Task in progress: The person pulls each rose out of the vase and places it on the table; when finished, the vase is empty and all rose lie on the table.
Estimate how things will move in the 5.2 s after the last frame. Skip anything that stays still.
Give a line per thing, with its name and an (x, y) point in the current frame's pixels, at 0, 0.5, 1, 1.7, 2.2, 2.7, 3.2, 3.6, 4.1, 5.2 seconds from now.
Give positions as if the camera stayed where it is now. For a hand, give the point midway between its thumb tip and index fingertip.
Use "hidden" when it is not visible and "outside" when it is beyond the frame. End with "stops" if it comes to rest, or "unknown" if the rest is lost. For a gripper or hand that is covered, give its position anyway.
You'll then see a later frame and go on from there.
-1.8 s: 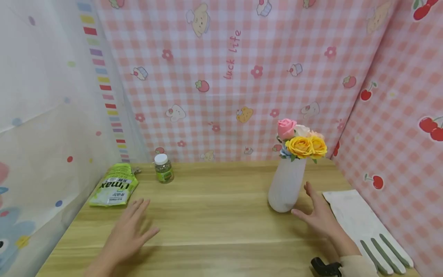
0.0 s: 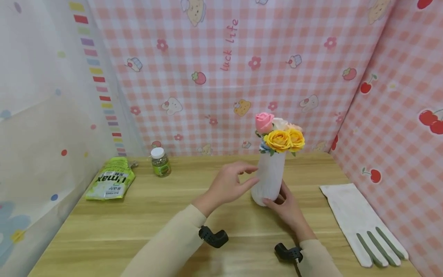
light blue rose: (264, 146) (264, 146) (264, 146) (261, 145) (261, 139) (263, 142) (263, 134) (262, 135) (264, 135) (258, 129)
left hand: (255, 173) (265, 166) (263, 154) (263, 146) (264, 143) (266, 148) (266, 142) (265, 141) (267, 141) (262, 139)

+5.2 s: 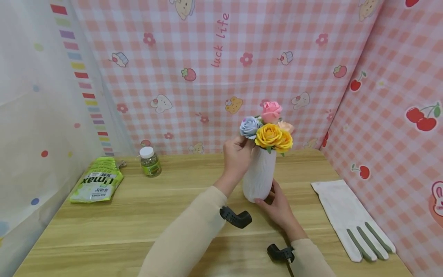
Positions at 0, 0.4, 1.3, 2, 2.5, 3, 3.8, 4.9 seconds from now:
light blue rose: (250, 128) (249, 127) (184, 99) (127, 132) (108, 153) (126, 161) (134, 183) (135, 187)
left hand: (254, 137) (252, 133) (201, 106) (148, 134) (126, 160) (128, 171) (134, 190) (135, 194)

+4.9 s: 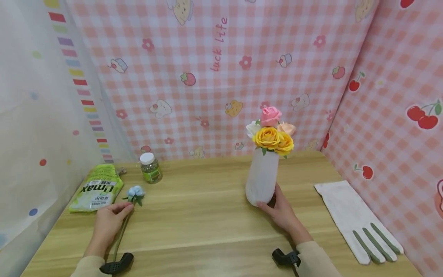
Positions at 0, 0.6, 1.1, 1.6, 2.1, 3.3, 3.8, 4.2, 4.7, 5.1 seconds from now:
yellow rose: (267, 138) (267, 138) (267, 138) (267, 138) (267, 137) (257, 130) (252, 125) (238, 116) (201, 97) (160, 106)
left hand: (136, 200) (134, 198) (169, 176) (239, 163) (263, 149) (261, 141) (259, 138) (249, 129) (220, 111) (187, 115)

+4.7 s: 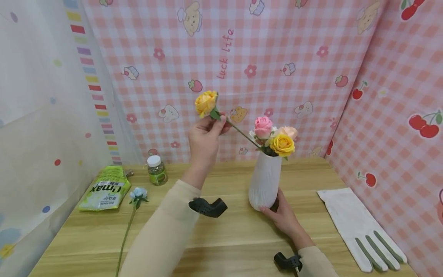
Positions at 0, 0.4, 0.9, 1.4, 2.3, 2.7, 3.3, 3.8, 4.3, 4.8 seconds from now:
yellow rose: (206, 103) (168, 111) (153, 136) (137, 147) (156, 186) (158, 191) stops
left hand: (224, 116) (193, 120) (177, 140) (153, 161) (157, 198) (159, 203) (157, 203) (157, 202) (152, 200) (153, 205)

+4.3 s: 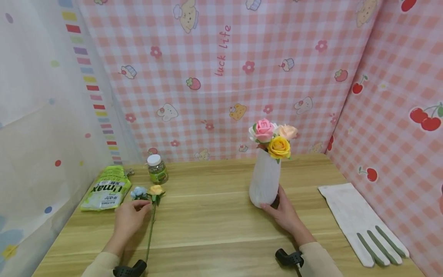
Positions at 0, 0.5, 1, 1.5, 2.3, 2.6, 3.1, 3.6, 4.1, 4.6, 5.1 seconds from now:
pink rose: (264, 129) (264, 129) (264, 129) (264, 129) (264, 130) (264, 130) (263, 126) (258, 123) (261, 122) (242, 108) (190, 100)
left hand: (153, 199) (154, 204) (178, 180) (232, 160) (263, 145) (264, 145) (264, 141) (262, 137) (264, 138) (252, 126) (215, 114)

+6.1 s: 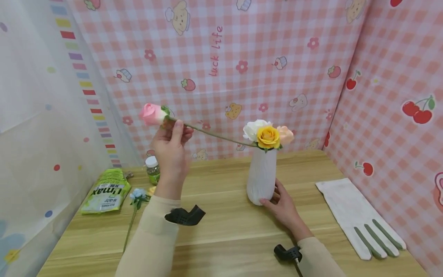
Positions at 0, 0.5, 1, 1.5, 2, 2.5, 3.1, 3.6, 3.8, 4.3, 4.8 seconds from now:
pink rose: (154, 115) (125, 129) (141, 150) (163, 160) (176, 180) (176, 184) stops
left hand: (182, 122) (154, 135) (160, 161) (169, 178) (177, 194) (176, 197) (174, 198) (173, 197) (171, 197) (172, 197) (171, 187)

